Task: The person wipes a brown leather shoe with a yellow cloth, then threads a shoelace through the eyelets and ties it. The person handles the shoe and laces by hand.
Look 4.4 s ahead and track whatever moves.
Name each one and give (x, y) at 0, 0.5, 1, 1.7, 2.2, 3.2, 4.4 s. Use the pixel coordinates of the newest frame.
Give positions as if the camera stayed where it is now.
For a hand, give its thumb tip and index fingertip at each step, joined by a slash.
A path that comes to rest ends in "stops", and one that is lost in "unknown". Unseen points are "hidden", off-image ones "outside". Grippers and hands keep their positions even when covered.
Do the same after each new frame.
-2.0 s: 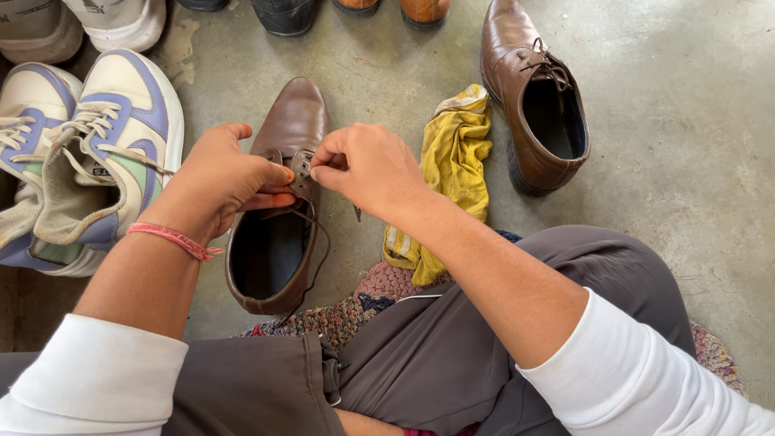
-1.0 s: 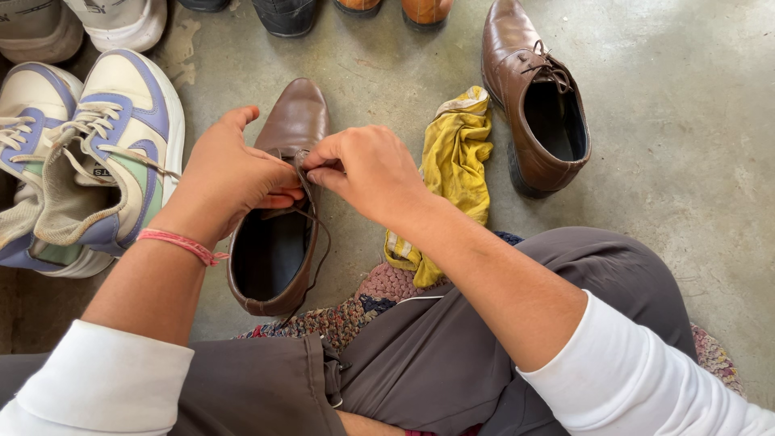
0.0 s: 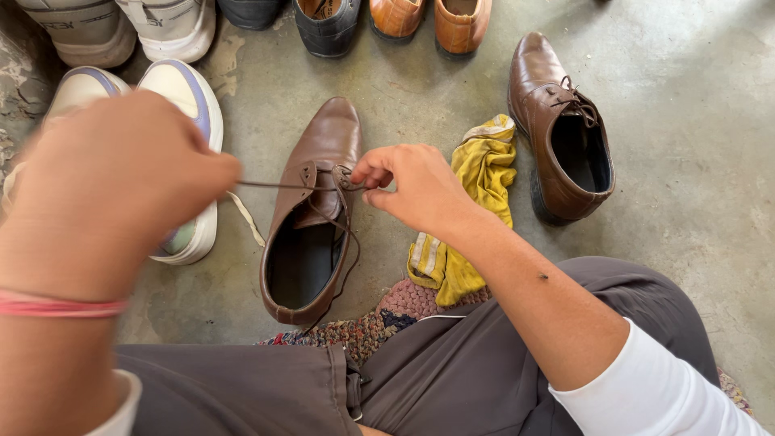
brown leather shoe: (312, 213) (312, 213) (312, 213) (316, 208) (326, 208) (340, 218) (341, 217)
dark brown shoelace: (321, 189) (309, 180) (320, 144) (348, 207) (346, 204) (349, 221) (348, 220)
left hand: (207, 175)/(187, 183) (123, 83)/(144, 101) (300, 114)/(311, 109) (329, 191)/(298, 178) (290, 161)/(296, 149) (309, 164)/(319, 163) (319, 165)/(323, 163)
right hand: (367, 199)/(359, 180) (361, 181)/(360, 158) (324, 168)/(299, 157) (355, 137)/(346, 141) (342, 150)/(332, 154) (332, 175)/(338, 175) (333, 169)/(337, 168)

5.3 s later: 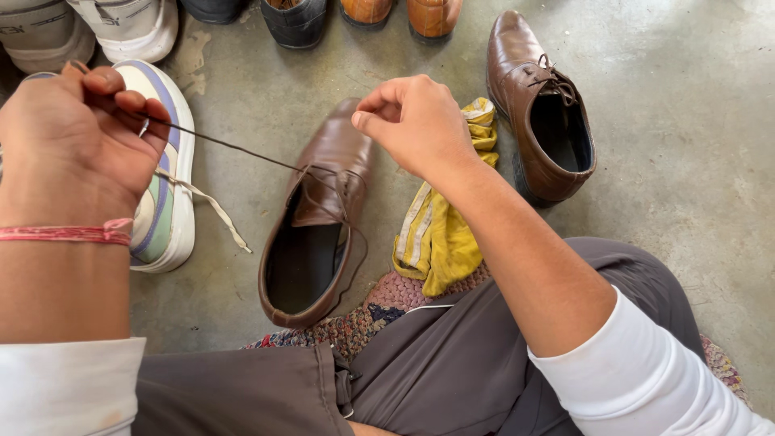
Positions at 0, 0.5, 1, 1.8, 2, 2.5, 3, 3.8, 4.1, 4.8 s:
brown leather shoe: (318, 216) (318, 216) (302, 217) (314, 235) (314, 235) (314, 235) (314, 235) (326, 225) stops
dark brown shoelace: (303, 171) (280, 167) (279, 169) (293, 173) (306, 182) (323, 200) (300, 194) (306, 181) (311, 179) (312, 179)
left hand: (70, 58)/(92, 69) (142, 29)/(154, 32) (71, 25)/(92, 30) (173, 41)/(186, 47) (192, 51)/(203, 57) (240, 157)/(251, 158) (274, 200)/(272, 186) (288, 192)/(292, 188) (228, 157)/(238, 153) (161, 102)/(169, 98)
right hand: (360, 120)/(367, 113) (293, 184)/(324, 165) (310, 219)/(311, 208) outside outside outside (316, 238)/(309, 200) (308, 218)/(315, 203) (346, 212)/(344, 176) (336, 226)/(341, 218)

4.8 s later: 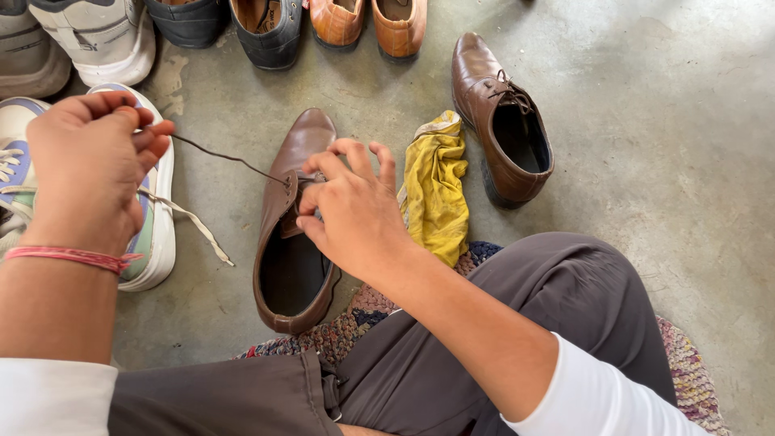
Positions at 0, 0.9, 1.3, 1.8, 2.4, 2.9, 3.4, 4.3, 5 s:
dark brown shoelace: (281, 182) (318, 182) (302, 173) (306, 180) (319, 188) (316, 191) (319, 189) (312, 198) (309, 206)
left hand: (128, 111)/(136, 107) (298, 214)/(293, 180) (264, 196)/(272, 175) (276, 197)/(286, 174) (279, 187)/(279, 183) (272, 176)/(267, 180) (293, 191)/(281, 192) (292, 188)/(283, 195) (283, 197)/(285, 180)
right hand: (306, 224)/(310, 216) (341, 179)/(351, 190) (377, 108)/(378, 132) (335, 170)/(355, 186) (332, 232)/(352, 242) (336, 235)/(359, 237) (322, 271)/(343, 265) (304, 271)/(333, 280) (330, 202)/(330, 191)

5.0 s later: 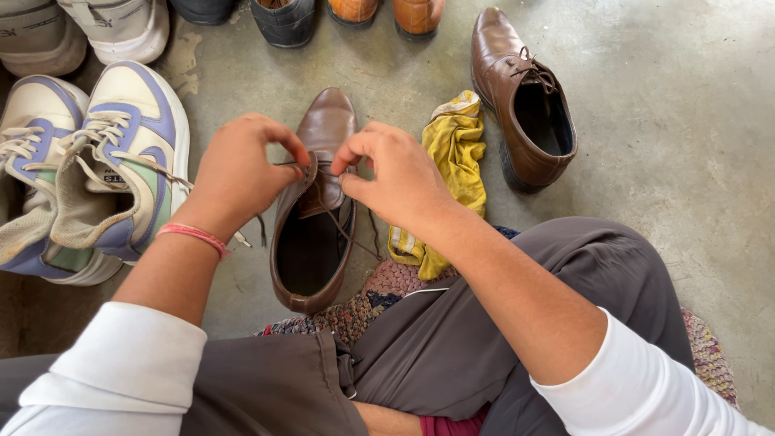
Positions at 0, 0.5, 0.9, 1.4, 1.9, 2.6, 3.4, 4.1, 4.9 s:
dark brown shoelace: (322, 188) (326, 189) (318, 185) (319, 183) (325, 183) (305, 170) (342, 179) (324, 165) (331, 169)
left hand: (295, 178)/(297, 161) (305, 175)/(310, 168) (282, 163)/(289, 149) (298, 177)/(300, 163) (305, 177)/(307, 171) (272, 170)/(279, 160) (328, 211)/(323, 194) (314, 131)/(308, 144) (324, 225)/(311, 211)
right hand: (343, 184)/(343, 173) (347, 181)/(339, 169) (356, 178)/(342, 164) (352, 178)/(341, 166) (352, 178)/(340, 168) (343, 181)/(343, 160) (352, 188)/(352, 180) (361, 179)/(353, 172) (358, 179)/(353, 177)

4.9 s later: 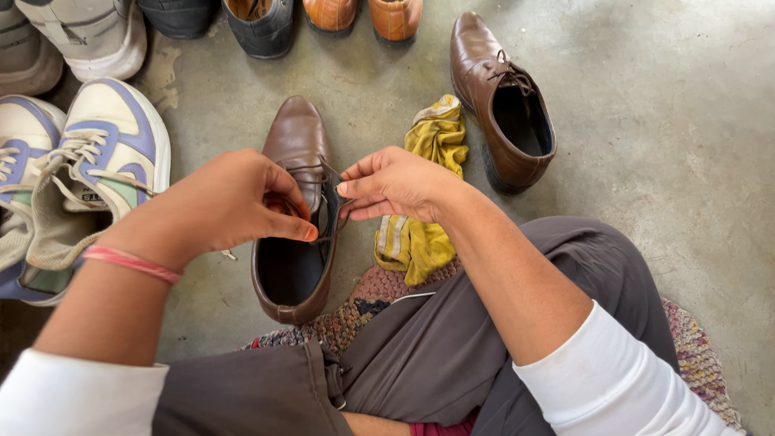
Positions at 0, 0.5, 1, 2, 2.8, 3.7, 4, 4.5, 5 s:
dark brown shoelace: (315, 179) (312, 172) (297, 171) (325, 174) (332, 181) (335, 182) (338, 171) (359, 154) (332, 181)
left hand: (309, 235)/(296, 221) (290, 151)/(310, 147) (194, 90)/(224, 82) (316, 189)/(319, 182) (324, 190)/(322, 179) (327, 191)/(330, 176) (326, 199)/(321, 186) (325, 195)/(314, 183) (244, 176)/(241, 159)
right hand: (343, 187)/(338, 186) (343, 188)/(336, 185) (343, 188)/(337, 185) (344, 187)/(338, 181) (342, 185)/(333, 182) (343, 186)/(335, 184) (376, 140)/(365, 140) (523, 27)/(505, 30) (484, 44)/(485, 36)

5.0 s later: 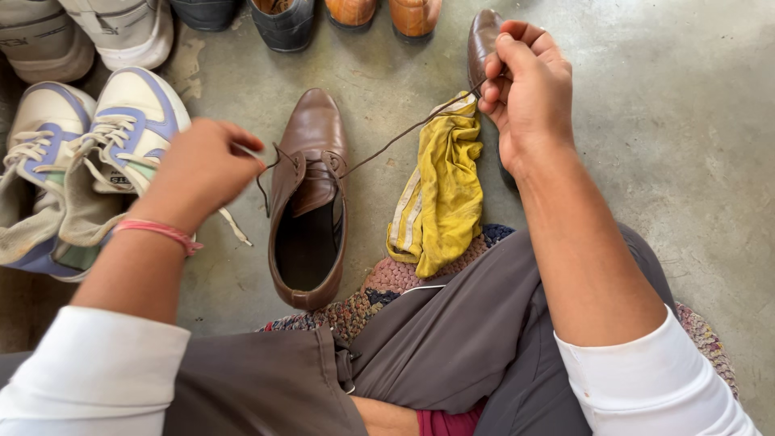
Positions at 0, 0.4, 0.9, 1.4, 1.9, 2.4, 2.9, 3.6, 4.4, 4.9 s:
dark brown shoelace: (348, 172) (341, 178) (338, 178) (321, 172) (298, 189) (293, 189) (311, 180) (292, 159) (309, 173) (308, 175)
left hand: (262, 165)/(260, 149) (282, 189)/(276, 181) (273, 187)/(265, 166) (251, 208)/(243, 219) (183, 175)/(162, 173) (193, 104)/(185, 133) (285, 156)/(292, 151) (265, 181)/(263, 173) (297, 180)/(295, 173) (301, 182)/(295, 177)
right hand: (504, 39)/(504, 31) (448, 80)/(454, 60) (473, 97)/(504, 51) (328, 240)/(346, 192) (333, 224)/(347, 185) (280, 237)/(304, 198) (279, 217)/(288, 222) (318, 190)/(327, 190) (319, 193)/(303, 180) (319, 196)/(305, 184)

